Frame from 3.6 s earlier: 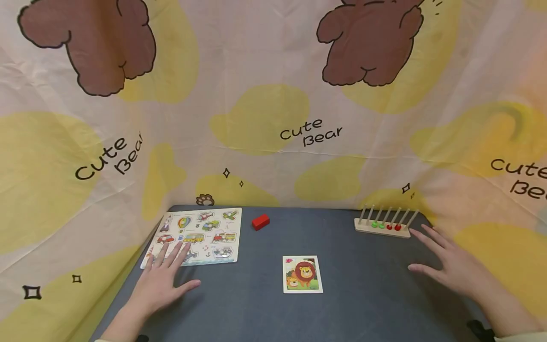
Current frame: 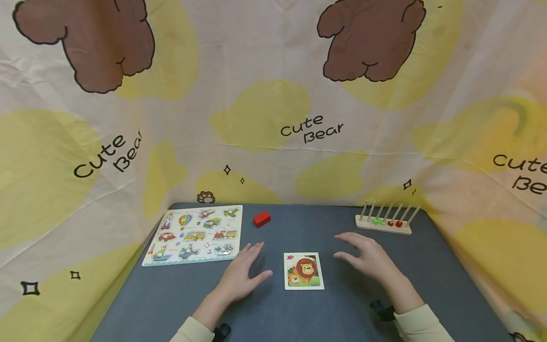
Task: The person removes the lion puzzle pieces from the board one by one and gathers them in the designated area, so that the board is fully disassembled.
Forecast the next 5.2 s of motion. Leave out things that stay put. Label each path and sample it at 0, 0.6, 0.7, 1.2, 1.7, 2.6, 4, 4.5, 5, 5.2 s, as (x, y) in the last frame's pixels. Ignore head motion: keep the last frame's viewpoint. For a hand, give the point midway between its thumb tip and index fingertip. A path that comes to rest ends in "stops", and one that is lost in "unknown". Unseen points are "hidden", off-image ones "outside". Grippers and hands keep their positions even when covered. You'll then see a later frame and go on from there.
left hand: (264, 259) (277, 263) unknown
right hand: (333, 248) (316, 253) (315, 254) (305, 257) (298, 257) (289, 257) stops

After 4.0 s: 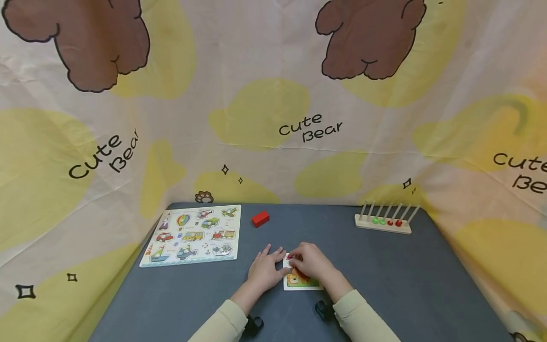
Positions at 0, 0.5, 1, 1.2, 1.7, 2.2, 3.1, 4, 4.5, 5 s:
white puzzle piece with pink butterfly: (289, 258) (290, 258) (290, 257) (290, 256) (291, 258) (291, 257) (299, 247) (315, 241) (323, 239) (332, 239)
right hand: (285, 261) (285, 261) (285, 260) (285, 260) (285, 260) (286, 256) (294, 244) (311, 238) (318, 237) (328, 235)

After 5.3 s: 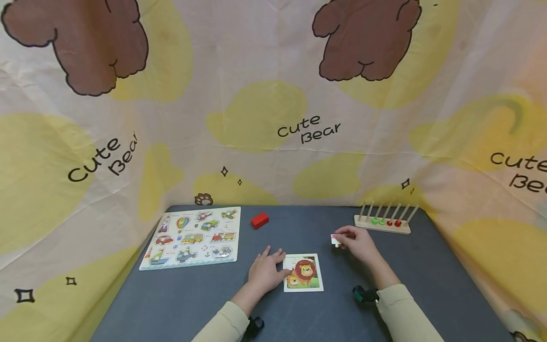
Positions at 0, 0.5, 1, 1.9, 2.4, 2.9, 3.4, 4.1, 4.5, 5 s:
right hand: (332, 236) (336, 237) (337, 239) (336, 242) (333, 245) (334, 239) (327, 232) (315, 236) (309, 240) (301, 246)

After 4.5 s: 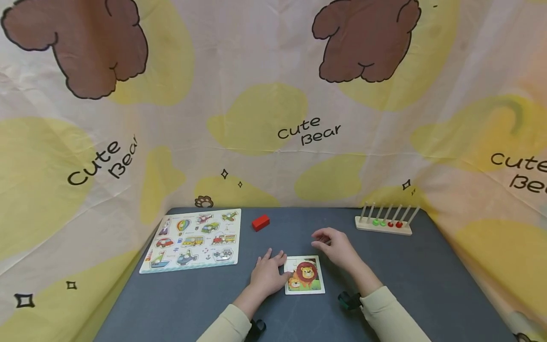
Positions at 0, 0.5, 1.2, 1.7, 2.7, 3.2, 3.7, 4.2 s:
right hand: (310, 242) (302, 248) (296, 261) (296, 264) (296, 266) (296, 264) (294, 264) (298, 251)

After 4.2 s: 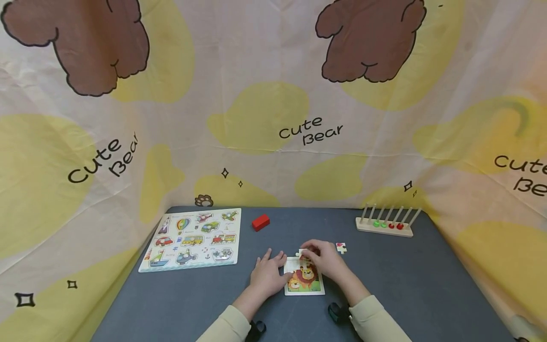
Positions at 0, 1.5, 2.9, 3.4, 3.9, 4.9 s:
puzzle piece with red-brown lion mane: (303, 253) (320, 243) (347, 239) (354, 243) (357, 246) (357, 246)
right hand: (298, 252) (318, 242) (344, 237) (351, 240) stops

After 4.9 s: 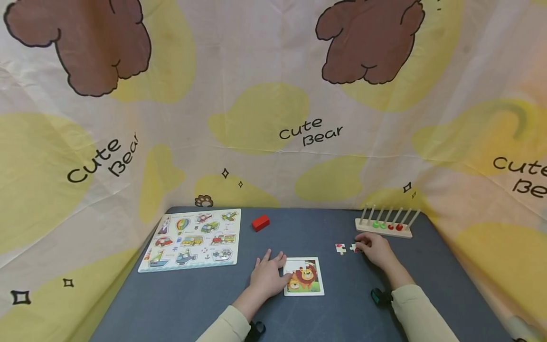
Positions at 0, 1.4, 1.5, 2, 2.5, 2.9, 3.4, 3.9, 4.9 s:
right hand: (353, 243) (331, 237) (329, 238) (319, 242) (312, 249) (307, 257) (305, 263) stops

